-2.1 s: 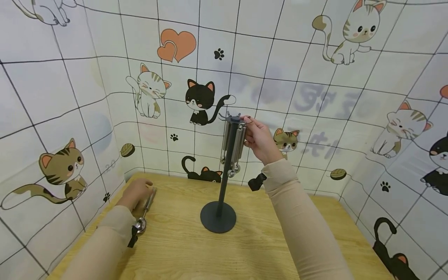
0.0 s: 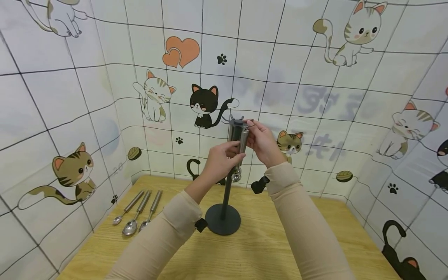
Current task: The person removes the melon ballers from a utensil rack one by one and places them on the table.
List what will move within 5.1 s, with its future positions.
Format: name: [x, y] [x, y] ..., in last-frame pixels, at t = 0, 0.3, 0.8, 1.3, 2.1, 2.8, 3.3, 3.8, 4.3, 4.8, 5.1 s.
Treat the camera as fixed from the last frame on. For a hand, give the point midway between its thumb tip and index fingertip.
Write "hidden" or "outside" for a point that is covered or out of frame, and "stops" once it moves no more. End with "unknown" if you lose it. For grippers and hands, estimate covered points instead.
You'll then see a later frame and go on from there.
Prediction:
steel melon baller: [242, 149] [242, 150] [235, 150] [214, 153] [183, 167] [174, 182] [172, 190] [171, 197] [171, 203] [171, 206] [170, 208]
left hand: [247, 149] [247, 148] [240, 148] [219, 150] [189, 160] [179, 173] [177, 181] [177, 187] [176, 193] [175, 198] [173, 200]

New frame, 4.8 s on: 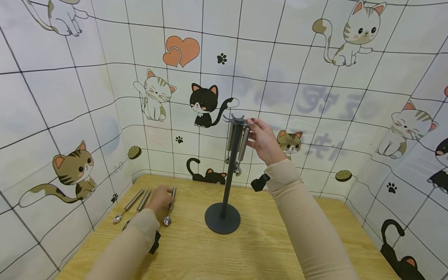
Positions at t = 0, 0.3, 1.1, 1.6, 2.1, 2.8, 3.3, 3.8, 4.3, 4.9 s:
left hand: [175, 197] [173, 199] [170, 199] [185, 182] [230, 159] [248, 153] [246, 153] [244, 152] [247, 152] [252, 155]

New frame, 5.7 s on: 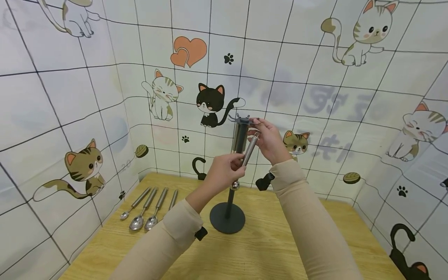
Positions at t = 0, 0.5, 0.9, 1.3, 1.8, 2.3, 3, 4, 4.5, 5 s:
steel melon baller: [246, 159] [230, 167] [213, 170] [204, 179] [197, 187] [193, 195] [187, 202] [184, 207] stops
left hand: [249, 163] [234, 171] [218, 169] [209, 175] [202, 183] [198, 191] [192, 195] [185, 202] stops

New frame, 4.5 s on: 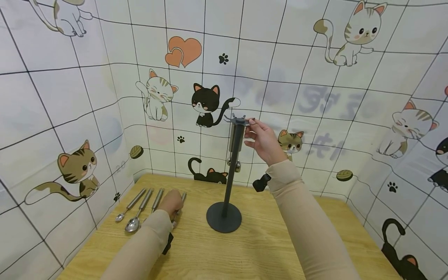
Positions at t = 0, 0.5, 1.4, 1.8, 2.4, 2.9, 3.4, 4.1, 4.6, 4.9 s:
black utensil rack with rotating hooks: [230, 177] [230, 178] [230, 178] [226, 181] [217, 181] [222, 147] stops
left hand: [181, 206] [180, 206] [192, 191] [207, 171] [220, 160] [232, 158] [236, 159] [236, 153] [237, 158] [237, 160]
right hand: [250, 120] [250, 120] [248, 120] [244, 121] [235, 124] [250, 118] [241, 113] [237, 117] stops

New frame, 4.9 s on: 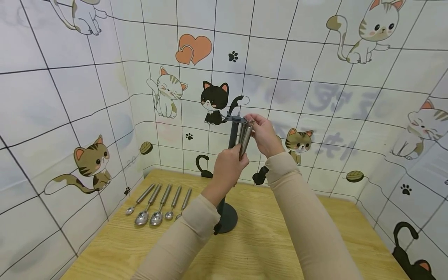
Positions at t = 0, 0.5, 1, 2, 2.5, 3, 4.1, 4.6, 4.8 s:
large steel scoop spoon: [243, 151] [244, 152] [243, 153] [197, 168] [195, 182] [196, 187] [198, 201] [197, 205] [198, 207]
black utensil rack with rotating hooks: [232, 142] [233, 142] [226, 191] [228, 173] stops
left hand: [245, 157] [248, 158] [248, 158] [201, 160] [199, 173] [199, 176] [202, 189] [201, 195] [201, 198]

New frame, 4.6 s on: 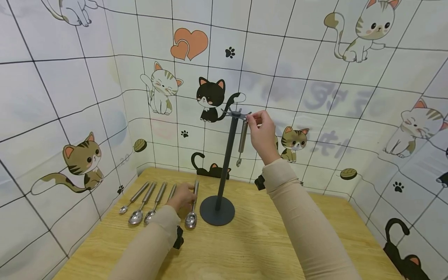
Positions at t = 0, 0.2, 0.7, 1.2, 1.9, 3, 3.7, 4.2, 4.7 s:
small steel melon baller: [242, 144] [242, 144] [242, 144] [242, 144] [242, 144] [243, 142] [244, 142] [244, 147] [230, 154]
black utensil rack with rotating hooks: [224, 171] [224, 172] [225, 172] [224, 171] [223, 171] [230, 140] [222, 185] [222, 182] [224, 175]
left hand: [197, 194] [196, 196] [196, 197] [200, 188] [226, 166] [247, 143] [248, 142] [248, 145] [234, 153]
right hand: [252, 117] [252, 117] [252, 117] [251, 117] [254, 108] [248, 114] stops

